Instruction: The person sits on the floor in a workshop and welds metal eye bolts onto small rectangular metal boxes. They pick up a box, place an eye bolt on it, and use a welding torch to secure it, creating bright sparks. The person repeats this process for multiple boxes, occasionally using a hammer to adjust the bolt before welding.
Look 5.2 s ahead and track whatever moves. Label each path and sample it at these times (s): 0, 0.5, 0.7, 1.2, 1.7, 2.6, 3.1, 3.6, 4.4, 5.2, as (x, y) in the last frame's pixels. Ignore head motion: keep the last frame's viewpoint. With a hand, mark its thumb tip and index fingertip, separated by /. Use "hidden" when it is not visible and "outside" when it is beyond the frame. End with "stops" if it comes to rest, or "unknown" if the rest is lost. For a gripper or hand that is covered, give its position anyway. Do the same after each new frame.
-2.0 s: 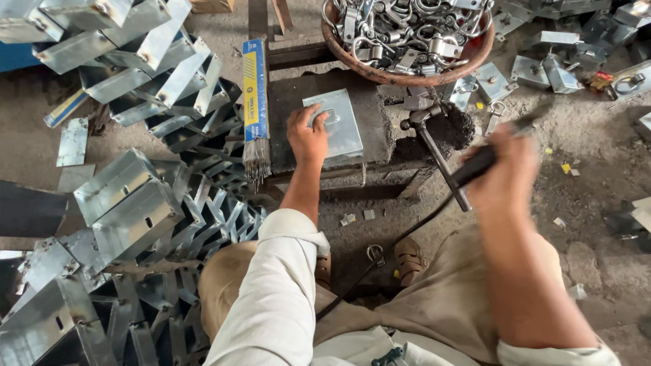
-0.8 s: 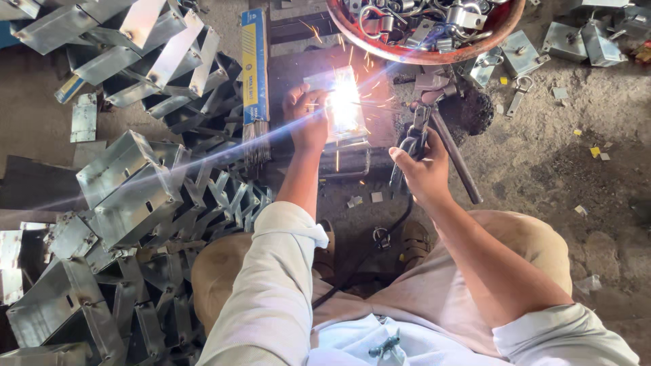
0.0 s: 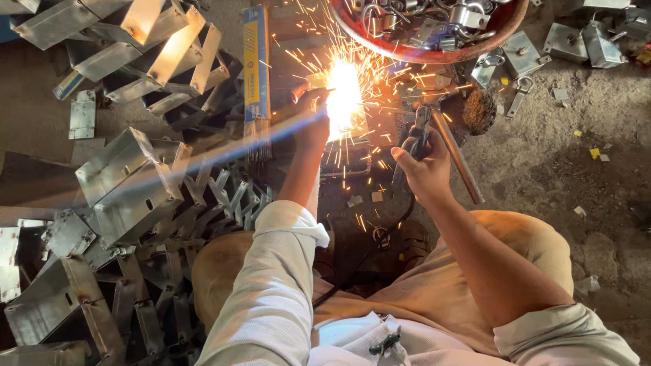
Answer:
black welding electrode holder: (414, 142) (419, 142) (416, 141) (411, 137) (408, 135) (432, 138) (437, 140) (460, 145) (431, 145) (409, 145)
rectangular metal box with eye bolt: (338, 105) (338, 105) (338, 105) (338, 105) (338, 105) (338, 105) (336, 115) (308, 123) (333, 126) (333, 116)
left hand: (323, 96)/(320, 94) (325, 97)/(322, 94) (325, 97)/(322, 95) (324, 96)/(321, 93) (325, 96)/(321, 93) (316, 102)/(309, 98) (371, 141)/(311, 124) (278, 157)/(327, 140) (303, 160)/(300, 96) (301, 157)/(290, 101)
right hand: (396, 150)/(410, 134) (404, 144)/(416, 130) (399, 147)/(412, 132) (392, 150)/(406, 132) (387, 152)/(404, 128) (410, 146)/(432, 124) (418, 144)/(439, 127) (445, 138)/(461, 125) (411, 149)/(432, 133) (391, 151)/(409, 129)

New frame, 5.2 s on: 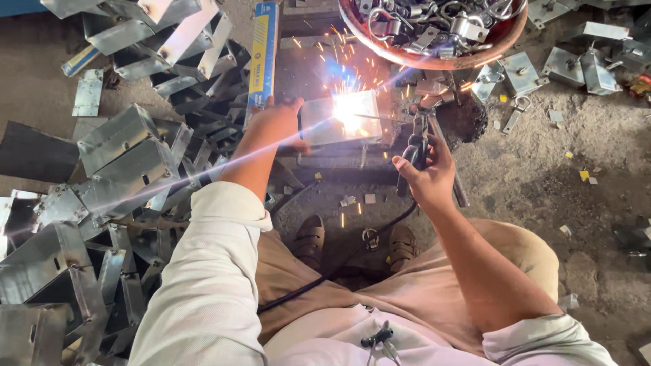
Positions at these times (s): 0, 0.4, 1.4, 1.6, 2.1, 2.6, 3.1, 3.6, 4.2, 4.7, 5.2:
black welding electrode holder: (414, 155) (414, 152) (389, 187) (329, 208) (320, 197) (313, 195) (319, 195) (324, 199) (348, 206) stops
left hand: (304, 156)/(299, 100) (304, 154)/(300, 98) (363, 239)/(361, 211) (379, 249)/(380, 224) (378, 251)/(381, 228) (376, 249)/(379, 227) (373, 247)/(376, 227) (368, 241)/(371, 221) stops
right hand: (396, 158)/(415, 139) (397, 159)/(414, 139) (376, 195)/(401, 158) (329, 219)/(336, 184) (320, 209)/(322, 174) (315, 206)/(315, 173) (319, 207)/(320, 172) (324, 201)/(325, 175) (360, 214)/(357, 186) (359, 210)/(357, 184) (358, 209)/(358, 180)

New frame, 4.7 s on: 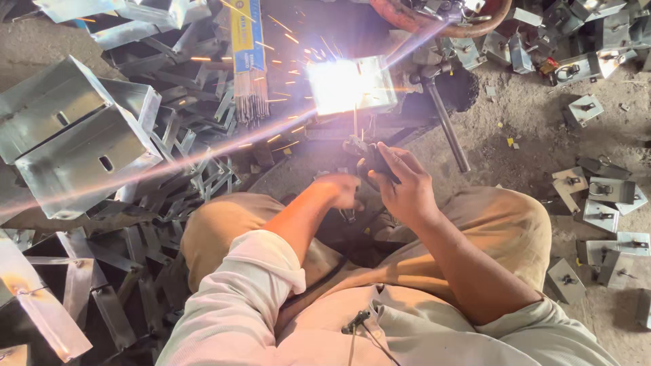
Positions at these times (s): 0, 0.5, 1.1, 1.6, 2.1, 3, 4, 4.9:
black welding electrode holder: (375, 161) (378, 161) (471, 139) (542, 250) (482, 265) (509, 245) stops
rectangular metal box with eye bolt: (352, 85) (352, 85) (352, 85) (352, 85) (479, 159) outside hidden hidden
rectangular slotted metal box: (90, 162) (90, 162) (90, 162) (90, 162) hidden hidden (126, 176) (369, 131)
left hand: (360, 211)/(356, 194) (359, 210)/(352, 191) (365, 185)/(362, 163) (309, 129)/(302, 47) unknown
right hand: (376, 172)/(380, 144) (375, 171)/(382, 141) (488, 131)/(478, 122) (550, 241)/(537, 235) (491, 263)/(476, 269) (551, 250)/(540, 260) (411, 136)/(410, 140) (407, 151)/(406, 144)

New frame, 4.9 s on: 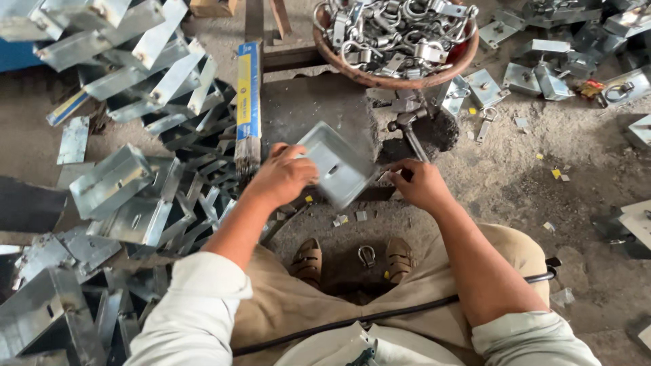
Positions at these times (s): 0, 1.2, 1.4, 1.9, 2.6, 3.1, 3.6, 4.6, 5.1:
rectangular slotted metal box: (333, 166) (357, 151) (357, 151) (357, 151) (357, 151) (357, 151) (357, 151) (313, 168) (316, 172)
metal-handled hammer: (417, 149) (417, 149) (417, 149) (417, 149) (417, 149) (417, 149) (417, 149) (403, 144) (403, 159)
left hand: (311, 179)/(313, 178) (424, 38)/(413, 7) (435, 23)/outside (436, 19)/(406, 12) (409, 24)/(391, 14) (407, 37)/(406, 25) (385, 82)/(386, 68) (304, 129)/(306, 130) (308, 132)/(303, 132)
right hand: (389, 176)/(391, 170) (362, 188)/(365, 175) (366, 189)/(365, 178) (372, 192)/(361, 194) (378, 181)/(366, 181) (380, 179)/(369, 180) (381, 177)/(374, 174) (390, 165)/(403, 145) (402, 175)/(415, 154)

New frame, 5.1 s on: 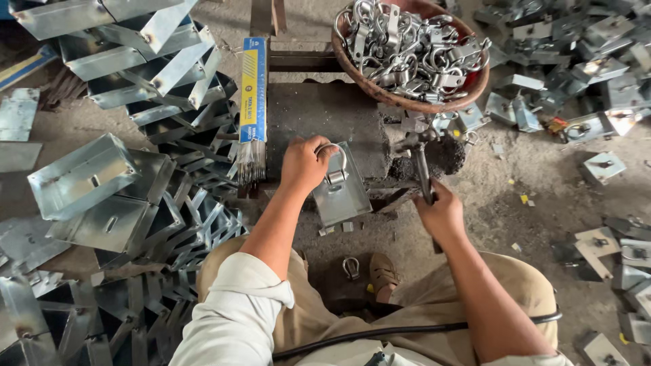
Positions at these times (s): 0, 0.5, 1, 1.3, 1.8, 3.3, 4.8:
black welding electrode holder: hidden hidden hidden hidden hidden (551, 189) (404, 191)
rectangular slotted metal box: (339, 187) (339, 187) (340, 177) (343, 183) (321, 147) (328, 146) (328, 146)
metal-handled hammer: (425, 183) (593, 263) (422, 201) (438, 186) (425, 172) (428, 185) (428, 185)
left hand: (334, 144)/(328, 144) (337, 145)/(329, 146) (325, 147)/(322, 139) (328, 155)/(324, 150) (332, 193)/(327, 177) (325, 136)/(325, 133) (325, 137)/(322, 134)
right hand: (420, 198)/(433, 178) (582, 246)/(569, 238) (412, 227)/(418, 210) (434, 212)/(442, 206) (425, 194)/(432, 172) (582, 179)/(553, 178) (374, 197)/(392, 181)

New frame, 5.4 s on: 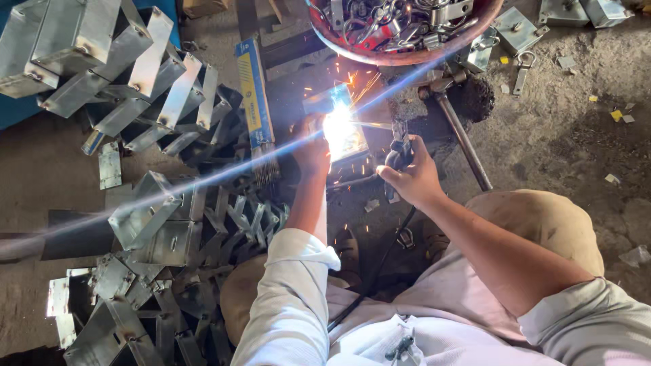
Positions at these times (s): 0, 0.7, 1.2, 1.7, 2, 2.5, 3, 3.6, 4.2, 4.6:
black welding electrode holder: (398, 155) (405, 156) (396, 156) (397, 155) (397, 153) (406, 141) (412, 143) (447, 134) (437, 146) (407, 155)
rectangular slotted metal box: (338, 124) (338, 124) (338, 124) (338, 124) (338, 124) (338, 124) (318, 134) (315, 143) (340, 145) (338, 142)
left hand: (323, 120)/(318, 117) (323, 122)/(317, 121) (323, 122)/(317, 122) (322, 127)/(318, 119) (322, 123)/(317, 118) (318, 126)/(314, 127) (357, 163)/(300, 156) (290, 190)/(341, 172) (316, 182)/(300, 128) (309, 185)/(293, 128)
right hand: (380, 170)/(399, 149) (382, 163)/(400, 142) (379, 167)/(394, 146) (379, 168)/(393, 148) (378, 166)/(395, 146) (386, 153)/(401, 136) (393, 146)/(409, 132) (426, 136)/(445, 123) (420, 144)/(434, 126) (386, 164)/(402, 136)

